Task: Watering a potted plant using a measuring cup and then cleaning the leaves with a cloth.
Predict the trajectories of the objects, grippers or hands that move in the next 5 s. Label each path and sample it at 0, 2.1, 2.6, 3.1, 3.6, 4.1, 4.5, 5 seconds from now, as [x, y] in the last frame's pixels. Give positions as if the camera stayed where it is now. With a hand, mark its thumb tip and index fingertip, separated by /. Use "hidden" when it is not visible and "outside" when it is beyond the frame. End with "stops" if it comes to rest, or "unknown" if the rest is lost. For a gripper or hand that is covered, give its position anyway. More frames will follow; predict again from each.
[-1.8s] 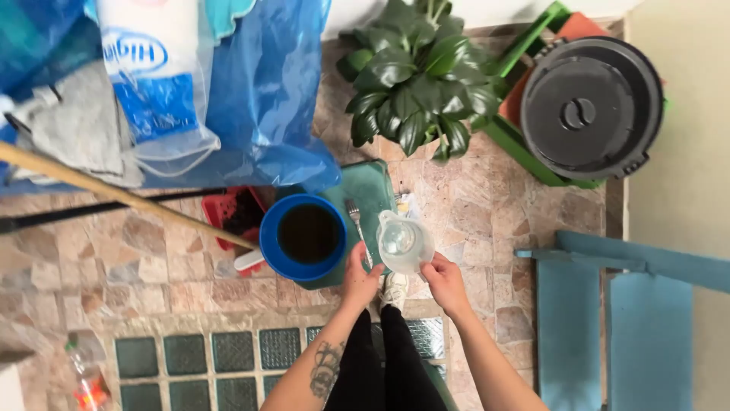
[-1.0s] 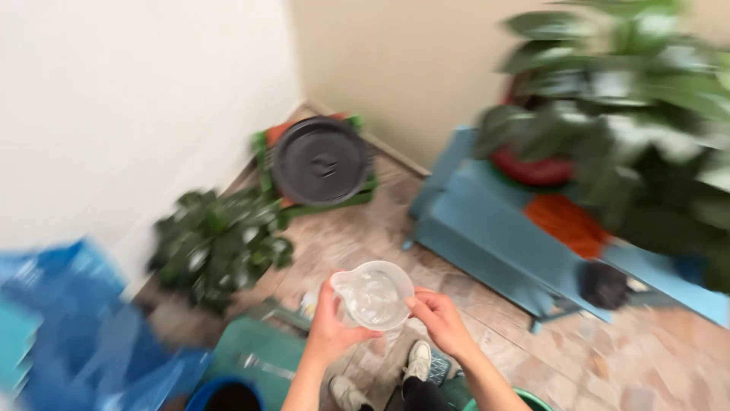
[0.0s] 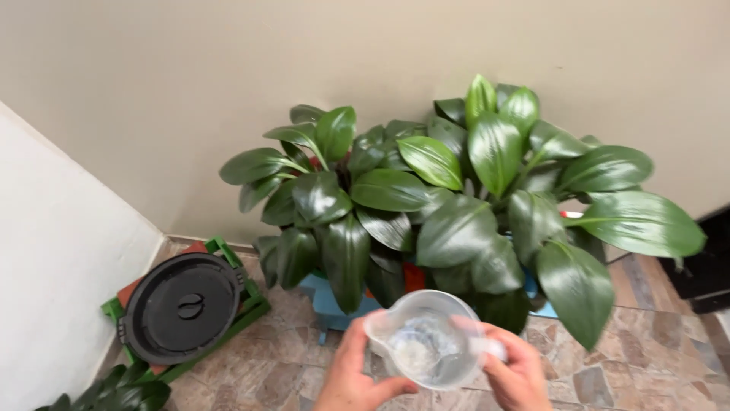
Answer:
clear plastic measuring cup: [429, 340] hidden hidden [432, 86] [441, 103] [433, 90] [407, 83] [373, 74]
left hand: [416, 380]/[386, 314] [315, 134]/[314, 136] [307, 137]/[325, 123] [311, 136]/[316, 127] [307, 136]/[311, 132] [308, 137]/[311, 131] [310, 127]/[310, 125] [300, 119]/[297, 122]

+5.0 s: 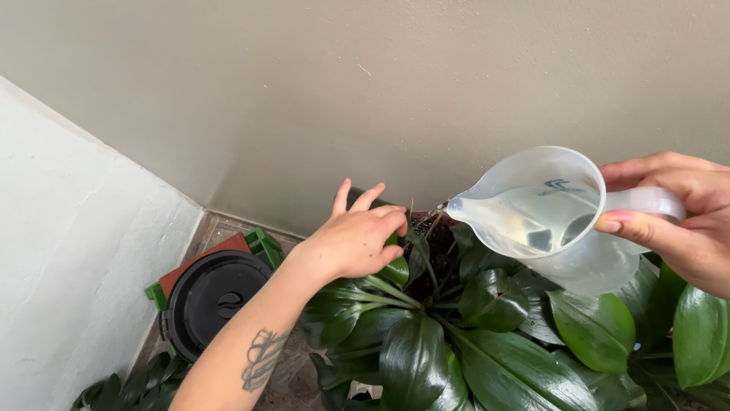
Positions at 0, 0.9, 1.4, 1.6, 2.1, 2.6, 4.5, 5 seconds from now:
clear plastic measuring cup: [550, 217] [585, 230] [539, 241] [526, 244] [512, 243] [564, 261] hidden hidden
left hand: [399, 248]/[392, 244] [391, 253]/[365, 205] [378, 287]/[394, 226] [375, 310]/[374, 266] [356, 328]/[365, 266] [355, 282]/[366, 249] [349, 287]/[354, 259] [362, 311]/[353, 274]
right hand: [600, 220]/[616, 224] [649, 232]/[634, 182] [602, 247]/[587, 189] [585, 247]/[586, 189] [565, 246]/[569, 186] [618, 270]/[612, 217] unknown

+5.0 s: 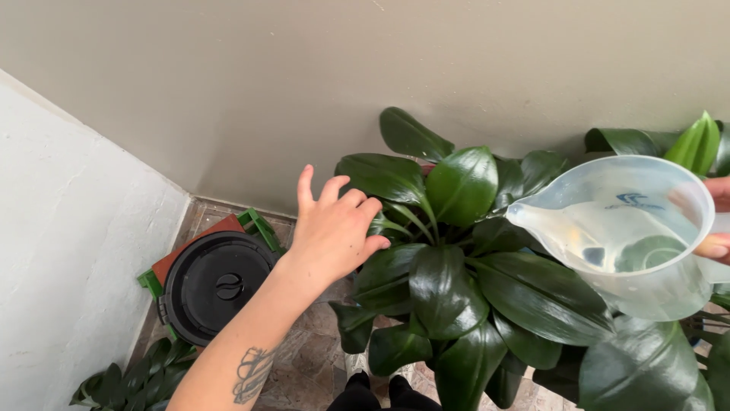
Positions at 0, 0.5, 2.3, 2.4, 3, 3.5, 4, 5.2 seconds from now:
clear plastic measuring cup: hidden [642, 247] [623, 326] [582, 399] outside outside outside [426, 410]
left hand: [385, 243]/[372, 211] [404, 252]/[378, 224] [341, 327]/[337, 300] [348, 335]/[353, 325] [345, 325]/[408, 334] [332, 295]/[408, 309] [347, 241]/[414, 262] [348, 248]/[410, 278]

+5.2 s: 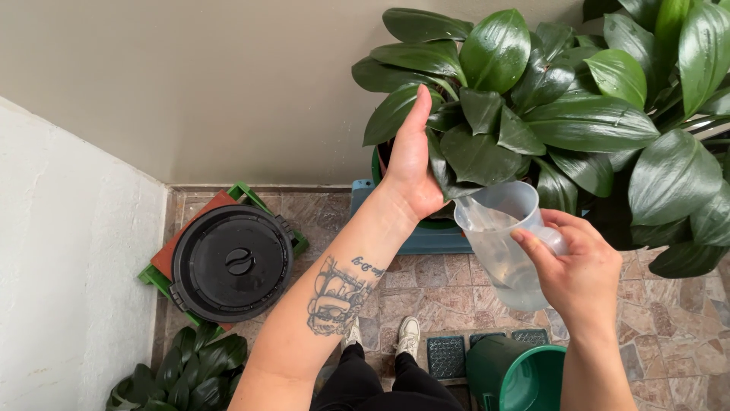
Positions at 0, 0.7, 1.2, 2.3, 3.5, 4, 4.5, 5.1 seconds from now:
clear plastic measuring cup: [506, 242] [502, 230] [518, 227] [544, 243] [696, 263] [678, 259] [610, 250] [624, 219]
left hand: [425, 84]/[487, 102] [427, 81]/[489, 97] [437, 81]/[497, 99] [465, 110]/[499, 120] [511, 267]/[508, 274] [580, 228]/[589, 219] [555, 167]/[562, 157] [608, 113]/[583, 124]
right hand: [518, 232]/[536, 240] [513, 207]/[530, 218] [530, 200]/[548, 217] [578, 243]/[588, 236] outside outside [658, 262]/[652, 258] [652, 218]/[658, 211]

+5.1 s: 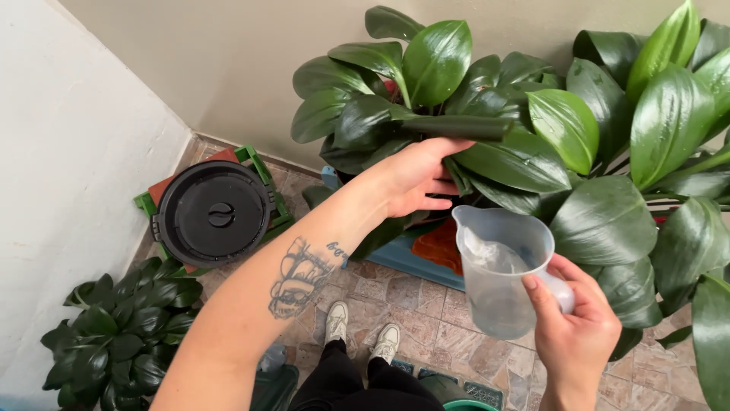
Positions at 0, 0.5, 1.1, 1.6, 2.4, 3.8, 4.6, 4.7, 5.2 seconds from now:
clear plastic measuring cup: [503, 269] [479, 246] [480, 237] [480, 233] [474, 255] [697, 232] [625, 132] [620, 124] [599, 97]
left hand: [474, 141]/[480, 156] [465, 126]/[474, 140] [458, 118]/[475, 137] [459, 116]/[477, 137] [458, 124]/[474, 142] [506, 117]/[490, 137] [474, 179]/[489, 118] [471, 181]/[487, 113] [477, 169]/[482, 85]
right hand: [528, 276]/[540, 272] [494, 234]/[512, 244] [498, 218]/[515, 224] [496, 213]/[514, 217] [486, 240]/[505, 240] outside [710, 125]/[707, 131] [693, 118]/[704, 129] [633, 94]/[659, 99]

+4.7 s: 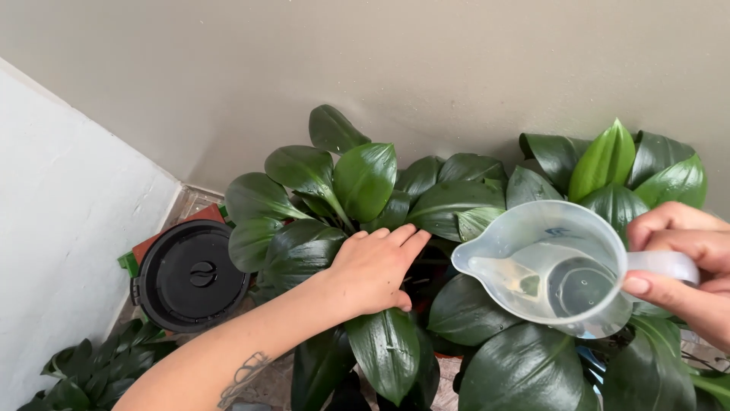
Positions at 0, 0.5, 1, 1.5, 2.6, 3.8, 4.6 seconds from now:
clear plastic measuring cup: [552, 268] [524, 244] [544, 243] [562, 255] [553, 257] [545, 274] [536, 268]
left hand: [408, 310]/[424, 232] [408, 306]/[416, 207] [408, 309]/[416, 208] [413, 312]/[424, 208] [416, 314]/[433, 206] [411, 316]/[426, 206] [406, 316]/[421, 203]
right hand: [622, 279]/[637, 286] [554, 252]/[585, 254] [574, 247]/[599, 251] [588, 253]/[615, 266] [569, 262]/[606, 271] [561, 285]/[600, 297] [541, 268]/[578, 276]

